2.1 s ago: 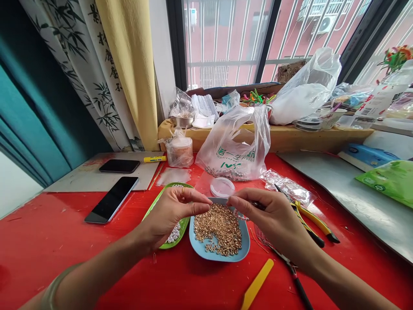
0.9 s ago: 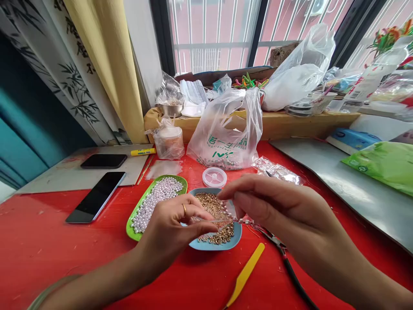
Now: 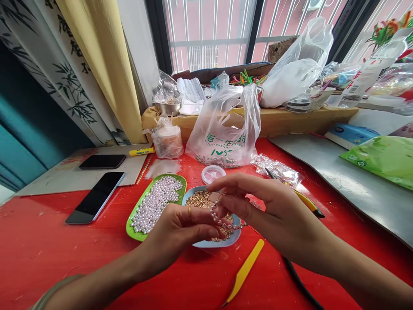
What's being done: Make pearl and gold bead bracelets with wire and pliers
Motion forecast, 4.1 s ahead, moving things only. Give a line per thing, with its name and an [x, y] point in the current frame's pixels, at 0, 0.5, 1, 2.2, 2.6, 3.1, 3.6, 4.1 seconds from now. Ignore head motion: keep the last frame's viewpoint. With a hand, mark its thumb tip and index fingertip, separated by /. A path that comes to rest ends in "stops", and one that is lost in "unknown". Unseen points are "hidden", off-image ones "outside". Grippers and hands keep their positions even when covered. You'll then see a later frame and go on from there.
pearl and gold bead bracelet: [228, 214] [223, 213] [218, 216] [214, 234] [213, 233] [211, 236] [214, 246] [217, 239]
small clear self-seal bag: [223, 215] [222, 216] [218, 215] [213, 229] [213, 231] [211, 232] [214, 238] [217, 233]
left hand: [222, 231]/[228, 232] [214, 214]/[219, 201] [205, 207]/[213, 189] [209, 206]/[216, 196] [212, 213]/[223, 205] [209, 209]/[217, 200] [213, 211]/[217, 213] [212, 213]/[215, 214]
right hand: [220, 196]/[207, 195] [221, 183]/[214, 171] [228, 182]/[225, 195] [215, 199]/[209, 196] [212, 205]/[205, 209] [212, 196]/[212, 196] [213, 198]/[214, 209] [212, 199]/[215, 211]

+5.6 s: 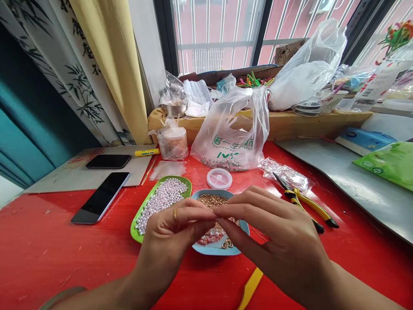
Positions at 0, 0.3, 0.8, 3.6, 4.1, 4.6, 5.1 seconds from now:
pearl and gold bead bracelet: [212, 236] [217, 252] [196, 255] hidden hidden [176, 258] [203, 283]
small clear self-seal bag: [213, 234] [217, 245] [196, 248] hidden hidden [177, 253] [203, 276]
left hand: [214, 221]/[218, 218] [216, 222]/[218, 216] [191, 210]/[190, 213] unknown
right hand: [222, 215]/[213, 218] [222, 209]/[216, 220] [252, 123]/[250, 127] [159, 124]/[160, 121] [166, 134]/[169, 132] [182, 161]/[189, 164] [219, 253]/[219, 258]

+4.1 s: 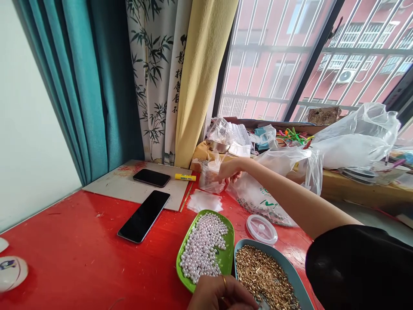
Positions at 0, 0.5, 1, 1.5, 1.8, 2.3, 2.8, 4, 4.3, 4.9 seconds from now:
pearl and gold bead bracelet: hidden outside outside outside outside outside outside outside outside [387, 277]
small clear self-seal bag: hidden outside outside outside outside outside outside outside outside [387, 276]
right hand: [212, 169]/[212, 166] [237, 206]/[239, 209] outside outside outside outside outside outside outside [385, 279]/[364, 269]

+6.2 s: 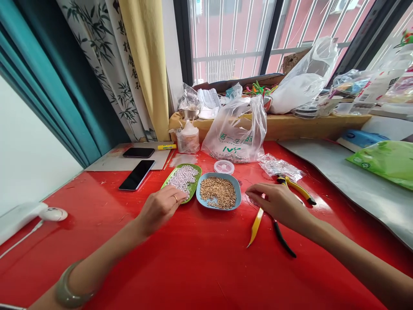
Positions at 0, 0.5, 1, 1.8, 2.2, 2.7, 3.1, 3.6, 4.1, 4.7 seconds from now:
thin gold wire pin: [245, 193] [227, 198] [230, 182] [223, 189] stops
small gold bead cap: hidden hidden hidden hidden hidden [217, 196] [221, 189] stops
left hand: [183, 196]/[190, 198] [227, 190]/[230, 192] [219, 175]/[219, 179] [214, 195]/[211, 201] [211, 195]/[211, 199] [214, 193]/[214, 196] [220, 188]/[219, 187] [221, 190]/[219, 188] stops
right hand: [250, 194]/[246, 200] [224, 200]/[213, 187] [233, 182]/[231, 185] [226, 189]/[225, 192] [225, 188]/[224, 191] [226, 189]/[224, 192] [230, 189]/[228, 192] [231, 191]/[230, 195] stops

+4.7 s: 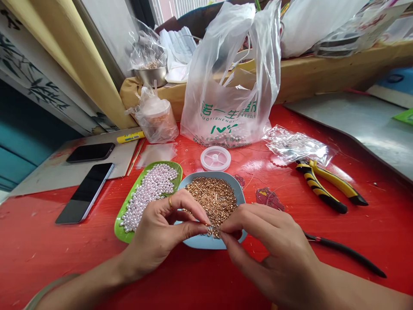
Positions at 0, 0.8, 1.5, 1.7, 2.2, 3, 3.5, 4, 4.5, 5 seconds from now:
left hand: [208, 226]/[202, 223] [207, 223]/[209, 227] [204, 221]/[210, 226] [206, 223]/[208, 222] [182, 194]/[184, 193] [163, 210]/[166, 218] [179, 213]/[192, 221] [181, 224]/[189, 238] [183, 242]/[188, 247] [190, 222]/[197, 227]
right hand: [229, 229]/[225, 242] [228, 230]/[225, 243] [225, 229]/[221, 240] [218, 226]/[214, 233] stops

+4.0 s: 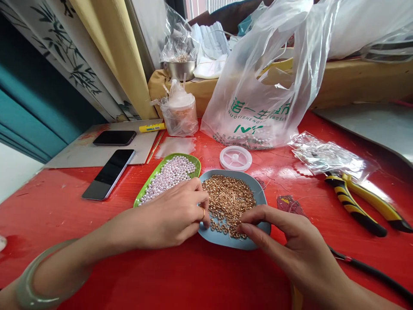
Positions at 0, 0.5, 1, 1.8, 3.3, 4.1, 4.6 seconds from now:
left hand: [199, 218]/[206, 233] [202, 236]/[207, 241] [209, 217]/[215, 224] [215, 220]/[217, 224] [221, 269]/[223, 232] [210, 239]/[218, 240] [215, 239]/[209, 240]

